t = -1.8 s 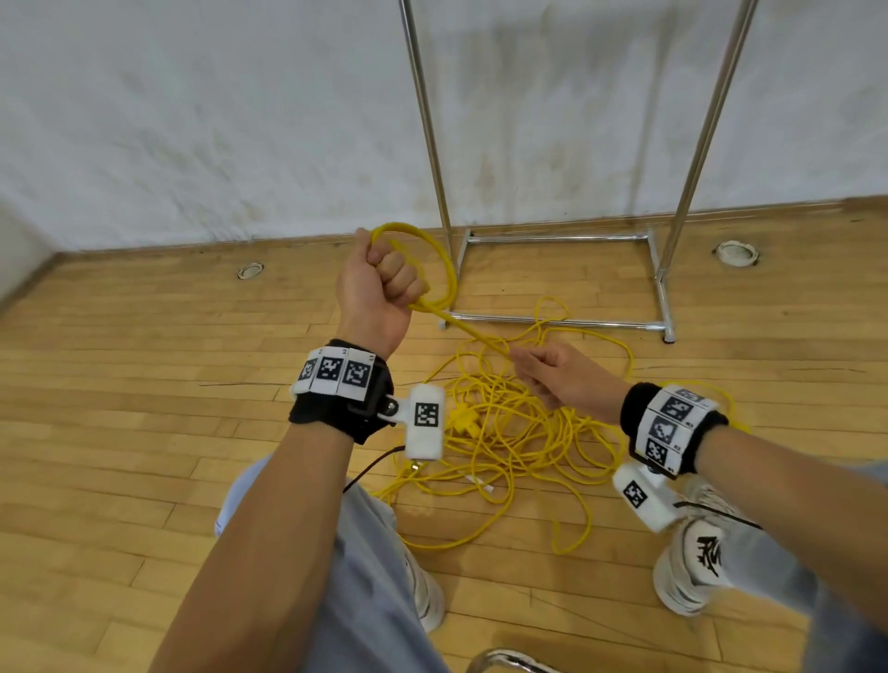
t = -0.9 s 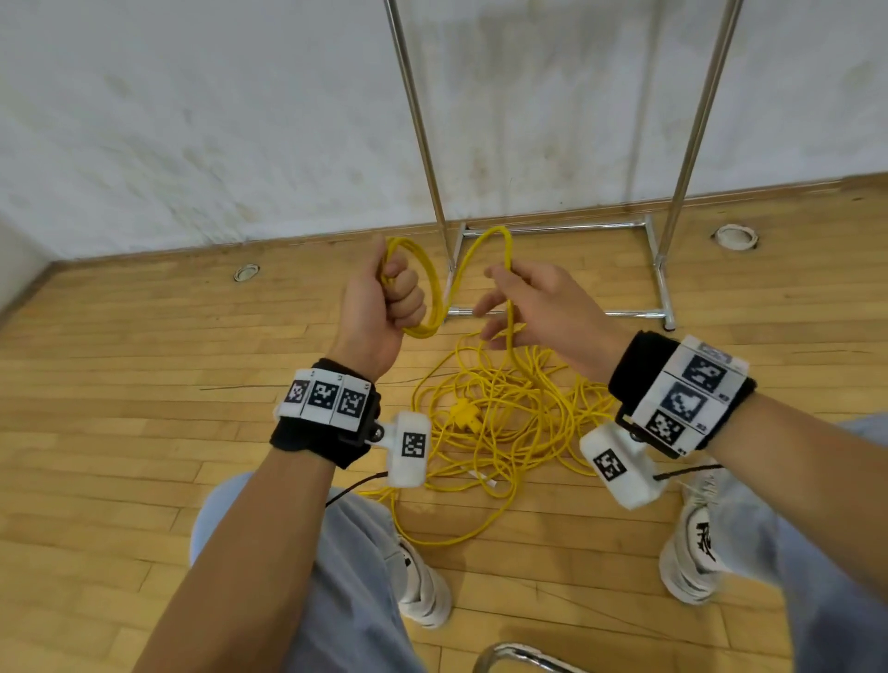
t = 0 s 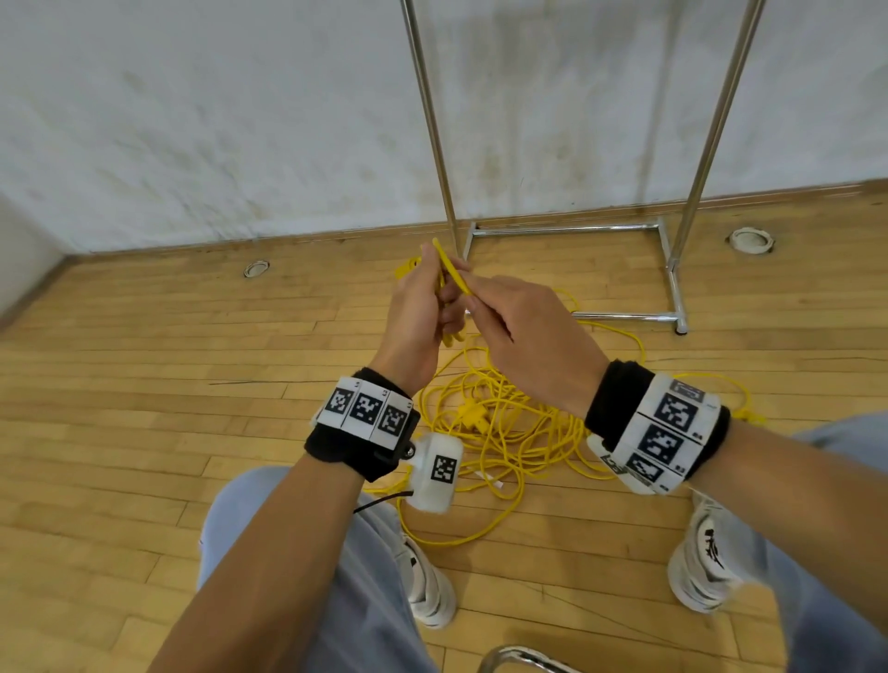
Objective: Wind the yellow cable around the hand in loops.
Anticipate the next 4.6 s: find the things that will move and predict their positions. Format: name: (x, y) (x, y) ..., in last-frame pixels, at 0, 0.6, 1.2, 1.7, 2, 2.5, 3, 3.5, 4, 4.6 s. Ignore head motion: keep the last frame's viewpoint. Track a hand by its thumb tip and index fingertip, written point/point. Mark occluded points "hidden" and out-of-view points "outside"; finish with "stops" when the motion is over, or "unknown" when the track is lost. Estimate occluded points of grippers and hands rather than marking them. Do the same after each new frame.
yellow cable: (451, 271) (443, 294) (426, 315) (443, 333) (487, 350) (477, 338) (476, 366) (448, 312) (425, 319) (439, 328)
left hand: (427, 246)/(468, 270) (416, 252)/(442, 272) (364, 241)/(381, 262) (394, 248)/(396, 272) (465, 282)/(459, 311) (474, 276)/(499, 304) (464, 273)/(502, 289) (409, 263)/(434, 279) (362, 247)/(382, 264) (394, 249)/(402, 274)
right hand: (469, 297)/(450, 273) (462, 326)/(454, 280) (465, 338)/(497, 377) (547, 334)/(585, 370) (573, 271)/(577, 286) (493, 283)/(474, 288) (475, 291)/(460, 271) (457, 336)/(461, 305) (493, 403)/(529, 437) (565, 321)/(580, 361)

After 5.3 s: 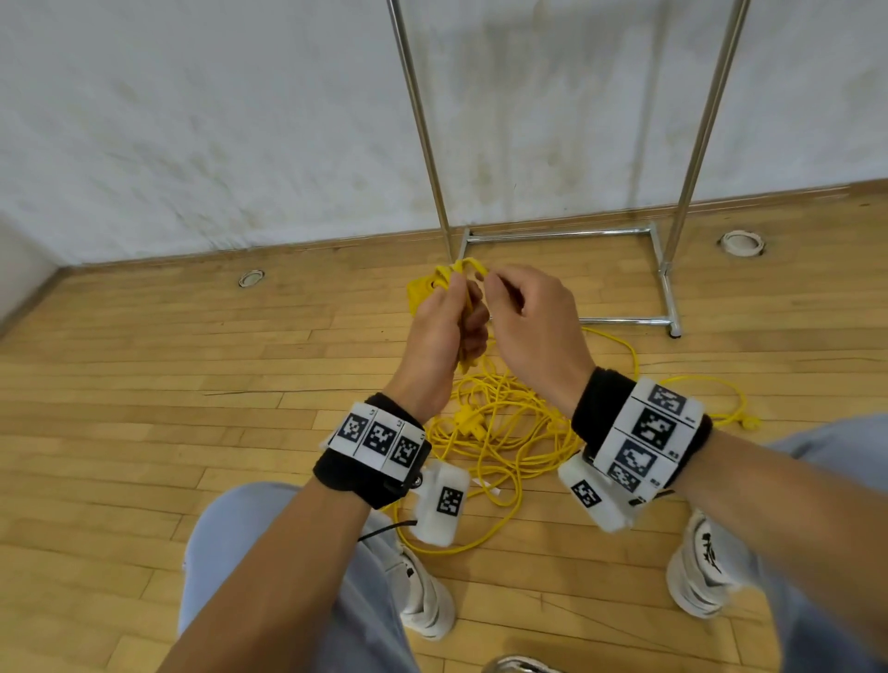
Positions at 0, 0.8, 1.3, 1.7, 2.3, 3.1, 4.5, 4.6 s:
yellow cable: (466, 326) (441, 307) (427, 307) (449, 334) (413, 323) (413, 330) (474, 351) (476, 349)
left hand: (459, 272)/(488, 301) (466, 294)/(505, 307) (391, 258)/(416, 275) (402, 248)/(423, 276) (370, 251)/(376, 277) (360, 255)/(379, 276) (454, 288)/(445, 322) (457, 287)/(451, 325)
right hand: (492, 276)/(476, 295) (478, 320)/(462, 301) (464, 336)/(480, 320) (452, 354)/(470, 389) (481, 381)/(518, 421) (452, 388)/(487, 425) (505, 272)/(521, 286) (507, 264)/(499, 290)

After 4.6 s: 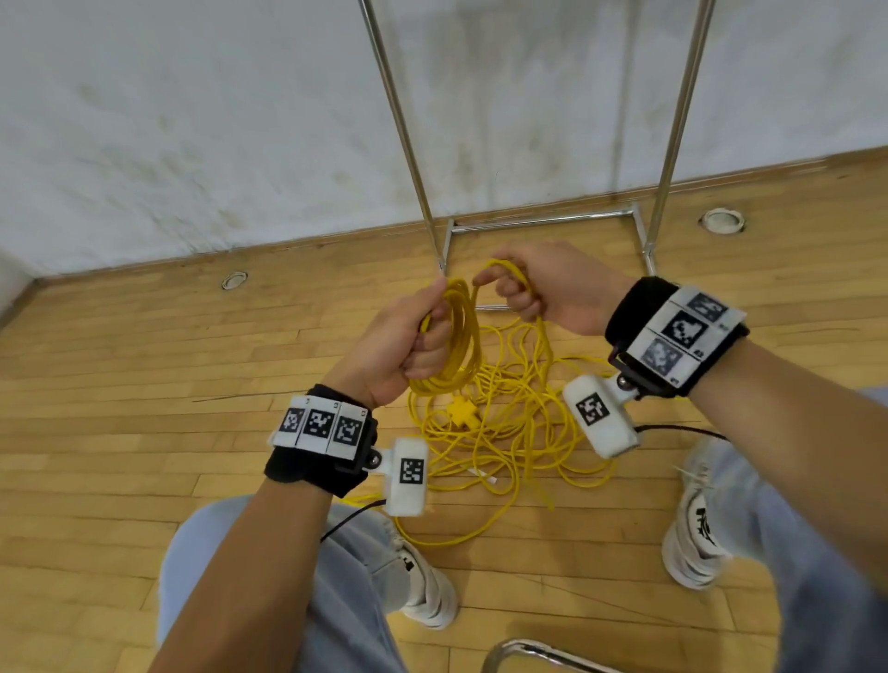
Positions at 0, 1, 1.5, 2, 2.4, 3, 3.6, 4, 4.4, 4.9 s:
yellow cable: (462, 340) (451, 293) (426, 306) (424, 321) (462, 330) (464, 359) (487, 377) (466, 349) (435, 327) (415, 338)
left hand: (439, 279)/(435, 317) (428, 257)/(480, 266) (385, 249)/(409, 271) (395, 254)/(428, 268) (446, 266)/(488, 280) (438, 282)/(442, 304) (472, 302)/(483, 332) (410, 279)/(493, 298) (388, 279)/(454, 284) (365, 277)/(390, 291)
right hand: (489, 253)/(482, 279) (456, 302)/(428, 253) (441, 313)/(455, 263) (450, 288)/(454, 322) (455, 270)/(459, 286) (543, 217)/(528, 238) (499, 233)/(490, 263) (440, 285)/(433, 294) (434, 304)/(423, 300) (430, 339)/(455, 389)

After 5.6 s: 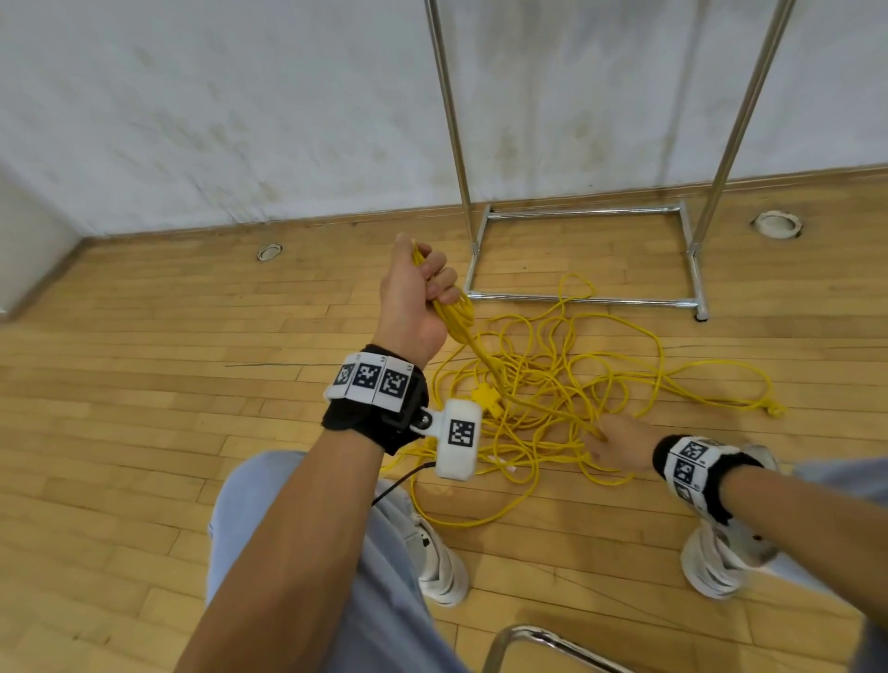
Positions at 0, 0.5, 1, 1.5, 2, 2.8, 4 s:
yellow cable: (455, 319) (474, 328) (502, 335) (538, 363) (507, 349) (475, 315) (473, 329)
left hand: (408, 237)/(427, 253) (433, 239)/(452, 257) (477, 255)/(486, 273) (548, 301)/(550, 330) (490, 270)/(527, 292) (434, 250)/(447, 264) (445, 240)/(453, 269)
right hand: (583, 435)/(600, 455) (493, 347)/(524, 389) (578, 362)/(619, 399) (562, 262)/(557, 283) (506, 313)/(504, 284) (479, 341)/(492, 321) (477, 355)/(496, 403)

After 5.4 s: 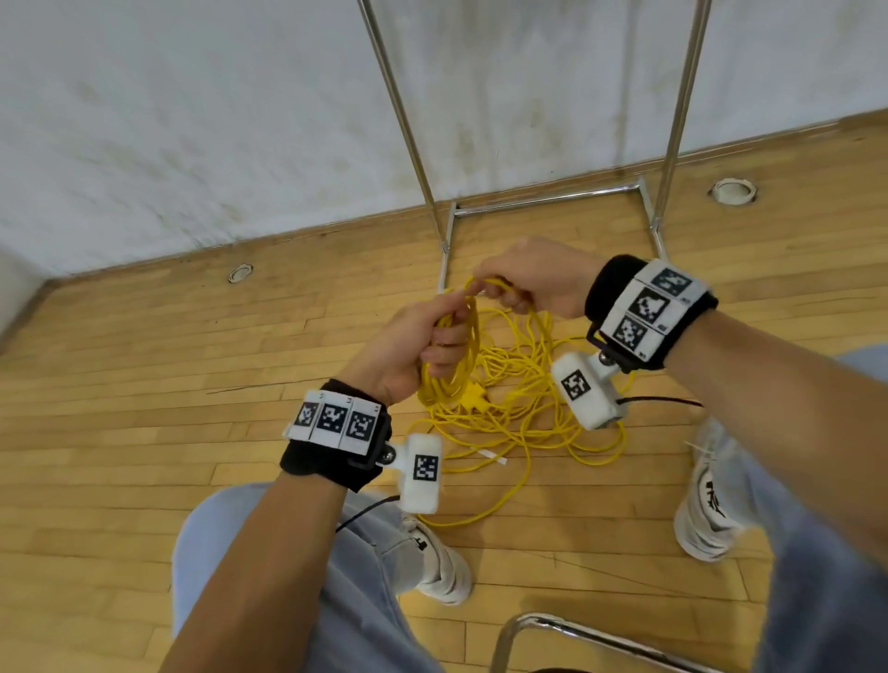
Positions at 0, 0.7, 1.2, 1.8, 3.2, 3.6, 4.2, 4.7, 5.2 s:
yellow cable: (461, 358) (453, 349) (425, 305) (412, 322) (461, 324) (485, 343) (460, 356) (455, 348) (446, 340)
left hand: (462, 295)/(460, 316) (438, 251)/(476, 276) (402, 237)/(429, 273) (345, 246)/(366, 270) (428, 264)/(428, 289) (469, 290)/(462, 315) (457, 276)/(458, 320) (432, 288)/(440, 310) (422, 273)/(453, 308)
right hand: (473, 276)/(476, 293) (423, 257)/(424, 236) (421, 310)/(418, 270) (477, 407)/(499, 428) (508, 332)/(522, 316) (526, 284)/(532, 276) (467, 288)/(448, 272) (460, 316)/(445, 271) (443, 294)/(459, 314)

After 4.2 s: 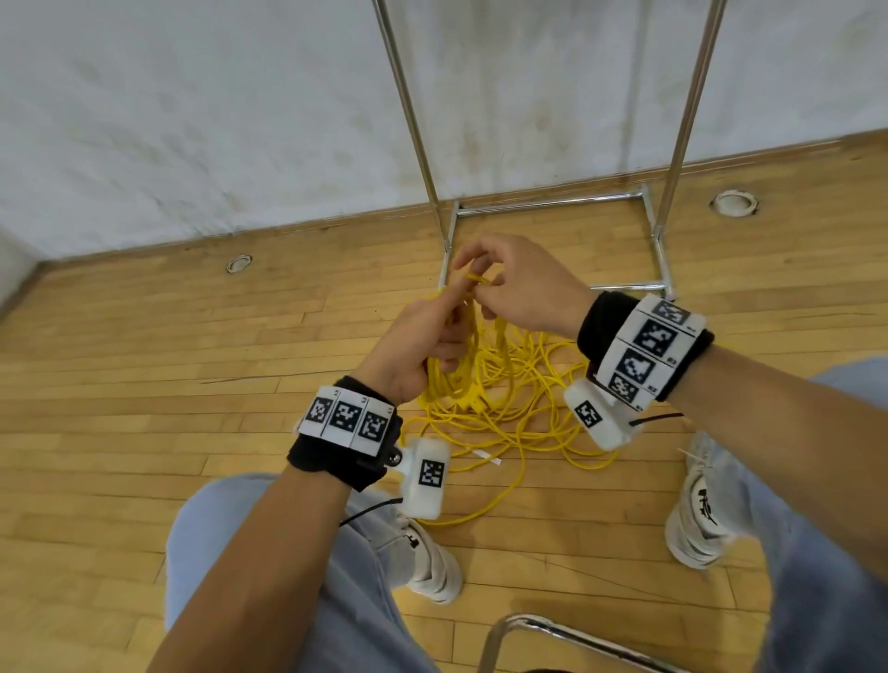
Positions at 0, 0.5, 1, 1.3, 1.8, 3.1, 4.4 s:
yellow cable: (463, 354) (459, 345) (450, 337) (448, 349) (399, 297) (405, 320) (400, 324)
left hand: (464, 274)/(464, 317) (438, 284)/(445, 307) (428, 269)/(458, 305) (428, 263)/(467, 306) (374, 260)/(388, 288) (349, 258)/(356, 280) (350, 257)/(355, 278)
right hand: (474, 286)/(455, 269) (466, 313)/(452, 268) (450, 291)/(465, 312) (447, 309)/(454, 308) (425, 321)/(424, 313) (492, 394)/(505, 396) (452, 355)/(440, 350)

